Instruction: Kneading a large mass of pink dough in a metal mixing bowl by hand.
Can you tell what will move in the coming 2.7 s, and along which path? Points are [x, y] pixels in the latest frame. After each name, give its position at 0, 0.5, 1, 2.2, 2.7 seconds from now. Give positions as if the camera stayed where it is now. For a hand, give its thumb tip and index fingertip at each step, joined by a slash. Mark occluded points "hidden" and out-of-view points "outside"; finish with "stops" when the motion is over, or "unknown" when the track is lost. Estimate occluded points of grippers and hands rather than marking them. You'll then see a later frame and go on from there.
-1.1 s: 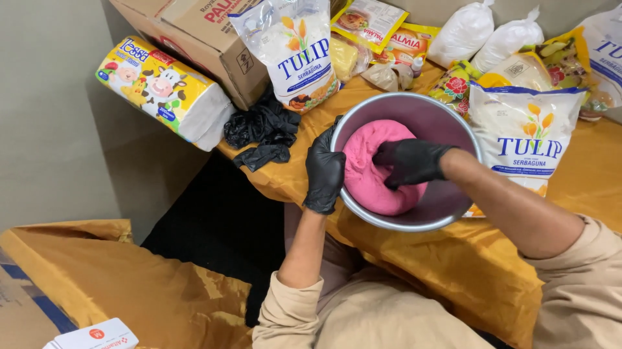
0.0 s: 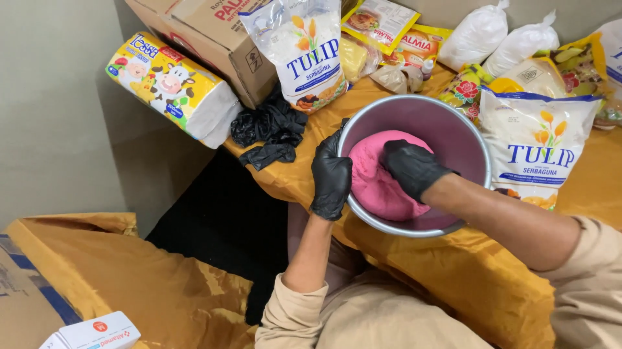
left hand: [352, 156]/[350, 125] [349, 135]/[344, 121] [354, 153]/[351, 122] [353, 156]/[350, 124] [354, 159]/[352, 126]
right hand: [381, 177]/[377, 169] [352, 175]/[344, 152] [424, 183]/[413, 186] [402, 201]/[398, 186] [365, 156]/[367, 143]

